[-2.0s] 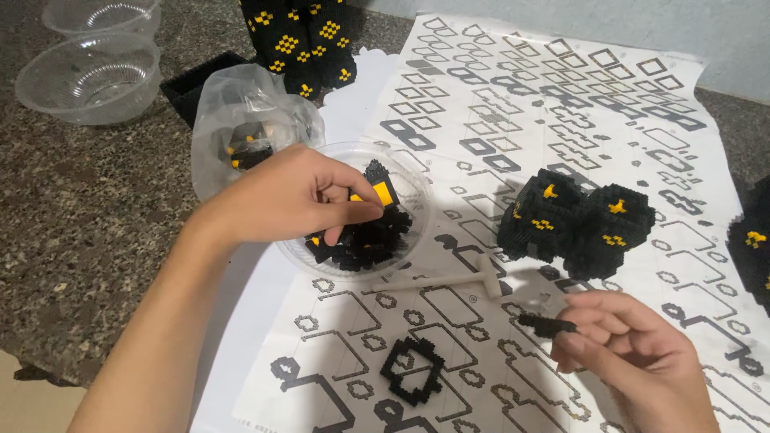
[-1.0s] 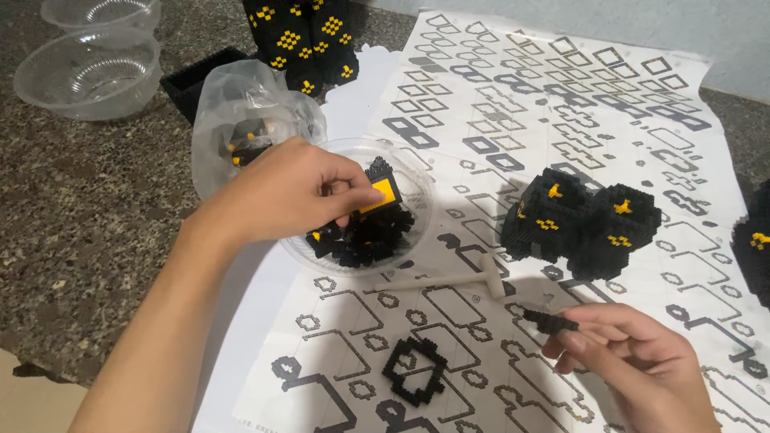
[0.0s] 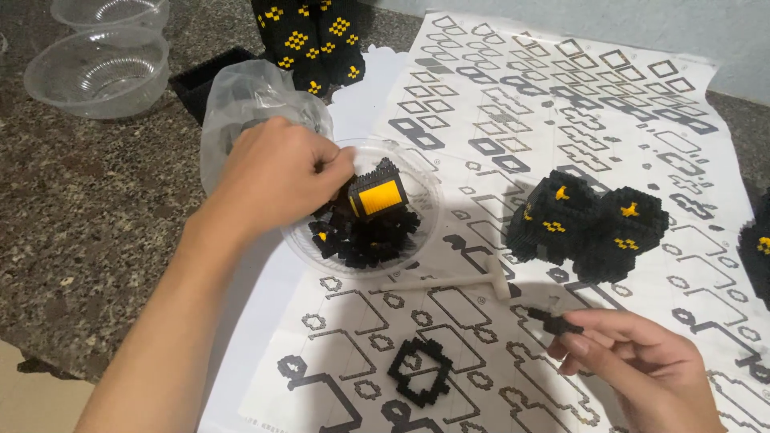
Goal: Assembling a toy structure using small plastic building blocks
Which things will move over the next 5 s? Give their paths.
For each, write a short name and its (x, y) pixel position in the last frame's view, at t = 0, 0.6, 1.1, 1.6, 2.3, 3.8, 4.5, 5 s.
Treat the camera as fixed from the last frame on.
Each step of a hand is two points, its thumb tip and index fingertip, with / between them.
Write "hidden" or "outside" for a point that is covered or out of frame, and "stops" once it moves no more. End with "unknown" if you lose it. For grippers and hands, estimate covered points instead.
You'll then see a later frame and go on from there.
black L-shaped block strip: (553, 322) (555, 324) (555, 323) (553, 324) (545, 330) (535, 334) (538, 353) (541, 350)
black block box with yellow panels: (378, 192) (389, 190) (398, 190) (392, 182) (379, 196) stops
left hand: (353, 154)/(301, 193) (355, 250)/(359, 238) (351, 244)/(382, 225) (348, 206)/(369, 214) (446, 235)/(455, 239) (504, 307)/(516, 302) (508, 335)/(523, 323) (509, 332)/(519, 315)
right hand: (574, 346)/(570, 317) (574, 349)/(572, 321) (572, 350)/(570, 319) (570, 348)/(567, 320) (561, 348)/(562, 332) (551, 350)/(539, 320) (542, 376)/(539, 347) (550, 374)/(544, 347)

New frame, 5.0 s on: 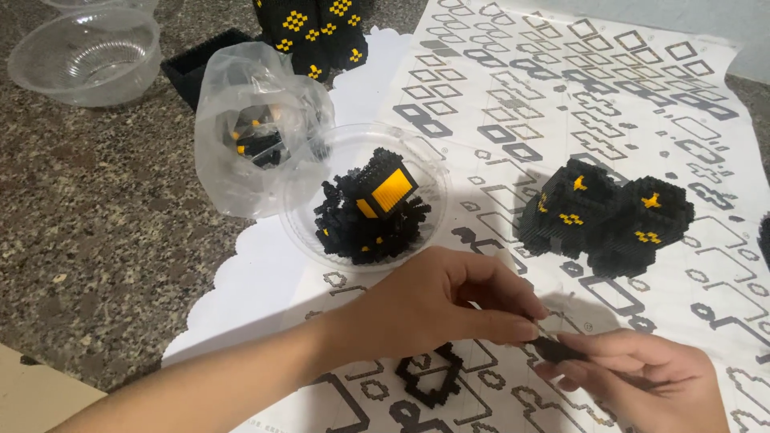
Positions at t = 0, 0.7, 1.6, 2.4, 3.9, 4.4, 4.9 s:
small white plastic hammer: (475, 276) (475, 276) (475, 276) (514, 277) (523, 297) (531, 337) (549, 333)
black L-shaped block strip: (556, 350) (547, 347) (551, 353) (517, 337) (520, 341) (531, 350) (538, 343)
left hand: (526, 334)/(535, 315) (531, 333)/(538, 317) (534, 341)/(534, 322) (478, 302)/(516, 276) (514, 301)/(540, 284) (506, 338)/(542, 334) (531, 338)/(566, 319)
right hand: (563, 373)/(557, 344) (557, 368)/(553, 343) (553, 376)/(554, 348) (551, 347)/(551, 345) (558, 351)/(557, 347) (563, 354)/(563, 351) (566, 351)/(562, 345)

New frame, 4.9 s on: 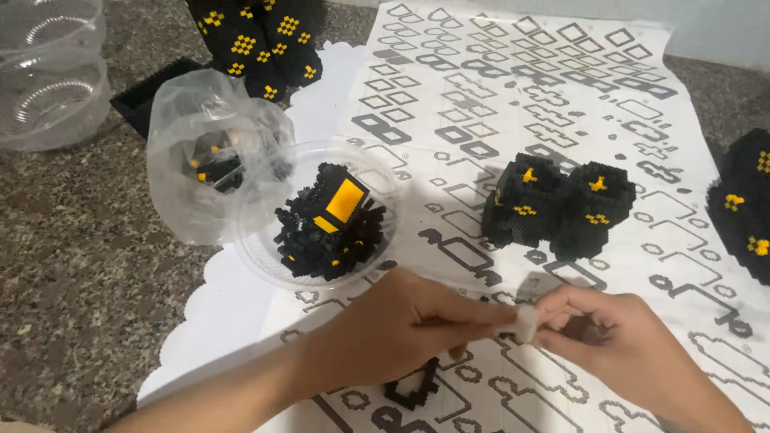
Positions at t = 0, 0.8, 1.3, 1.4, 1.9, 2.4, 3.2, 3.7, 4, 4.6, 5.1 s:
small white plastic hammer: (511, 322) (484, 278) (476, 264) stops
black L-shaped block strip: (508, 333) (496, 332) (483, 323) (489, 328) (491, 328) (491, 326) (486, 326) (486, 324) (497, 326) (510, 314) (494, 318)
left hand: (488, 331)/(518, 308) (452, 294)/(484, 269) (333, 154)/(349, 147) (324, 138)/(341, 136) (354, 185)/(369, 183) (335, 224)/(338, 219) (352, 203)/(352, 219) (485, 294)/(494, 289) (481, 315)/(483, 301) (491, 316)/(498, 292) (482, 290)/(493, 287)
right hand: (534, 337)/(529, 332) (505, 352)/(497, 330) (491, 344)/(482, 321) (501, 349)/(481, 324) (502, 342)/(488, 327) (502, 343)/(486, 325) (500, 341)/(485, 326) (504, 341)/(495, 314) (505, 343)/(498, 315) (496, 336)/(487, 295) (500, 332)/(492, 317)

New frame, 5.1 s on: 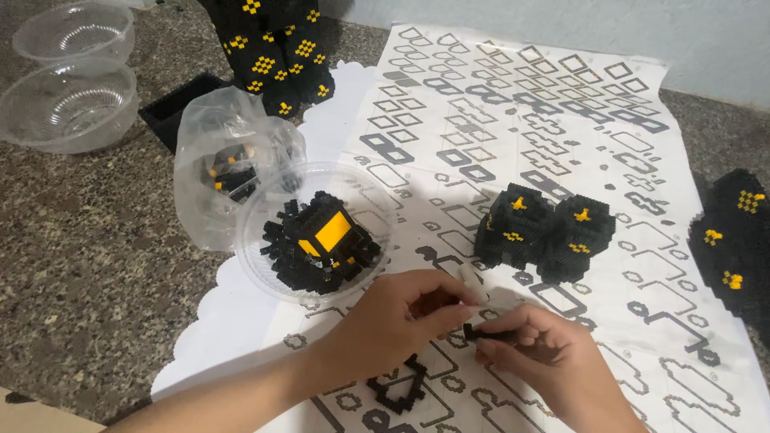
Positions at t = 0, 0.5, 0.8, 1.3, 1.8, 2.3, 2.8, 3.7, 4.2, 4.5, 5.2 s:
black L-shaped block strip: (479, 334) (488, 334) (480, 344) (484, 348) (484, 346) (484, 345) (483, 347) (478, 349) (475, 353) (475, 354) (483, 352)
left hand: (467, 310)/(477, 308) (462, 306)/(470, 307) (464, 311)/(471, 312) (474, 324)/(475, 323) (474, 326)/(470, 324) (475, 324)/(471, 325) (471, 325)/(469, 323) (463, 323)/(466, 320) (462, 325)/(466, 327) (464, 328)/(471, 323) (474, 336)/(458, 334)
right hand: (483, 347)/(477, 333) (487, 347)/(473, 322) (484, 354)/(471, 344) (489, 358)/(474, 343) (484, 356)/(473, 347) (485, 357)/(473, 343) (486, 358)/(472, 343) (475, 363)/(473, 333) (481, 369)/(488, 359) (480, 371)/(486, 362) (485, 370)/(495, 361)

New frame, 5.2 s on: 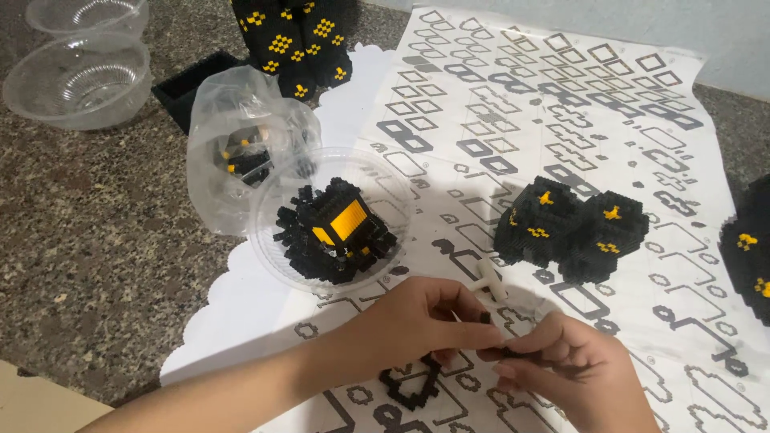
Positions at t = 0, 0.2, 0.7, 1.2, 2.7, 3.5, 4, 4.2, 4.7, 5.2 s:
small white plastic hammer: (480, 284) (480, 284) (480, 284) (480, 284) (482, 281) (517, 307) (527, 308) (532, 319) (539, 351) (503, 319)
black L-shaped block strip: (503, 352) (505, 356) (506, 352) (505, 343) (494, 346) (512, 339) (516, 340) (517, 343) (512, 342) (506, 342)
left hand: (499, 336)/(480, 332) (496, 345)/(480, 336) (499, 340)/(489, 335) (495, 333)/(488, 326) (434, 297)/(460, 280) (445, 321)/(513, 299) (480, 316)/(524, 294) (476, 334)/(527, 307) (488, 343)/(544, 335) (466, 332)/(507, 311)
right hand: (502, 370)/(513, 361) (502, 372)/(512, 362) (506, 372)/(512, 355) (508, 358)/(517, 354) (500, 362)/(499, 342) (516, 353)/(526, 336) (522, 356)/(531, 337) (540, 352)/(534, 325) (536, 343)/(532, 335) (529, 352)/(526, 339)

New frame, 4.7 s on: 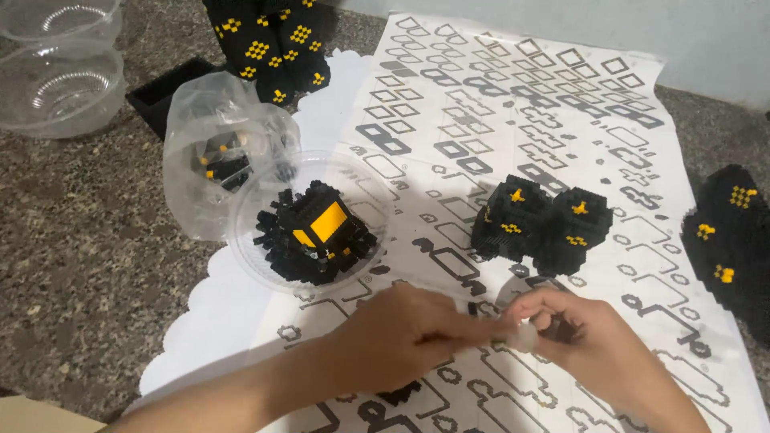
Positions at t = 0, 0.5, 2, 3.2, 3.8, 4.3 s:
small white plastic hammer: (508, 337) (476, 310) (475, 292) (493, 336) (483, 336) (483, 312)
black L-shaped block strip: (488, 334) (483, 333) (472, 335) (474, 325) (467, 322) (478, 336)
left hand: (463, 334)/(513, 322) (443, 325)/(481, 303) (458, 305)/(483, 281) (467, 339)/(506, 325) (457, 339)/(489, 327) (458, 326)/(484, 318)
right hand: (511, 334)/(507, 326) (505, 342)/(502, 330) (491, 350)/(506, 346) (498, 351)/(505, 338) (499, 350)/(505, 340) (500, 349)/(507, 349)

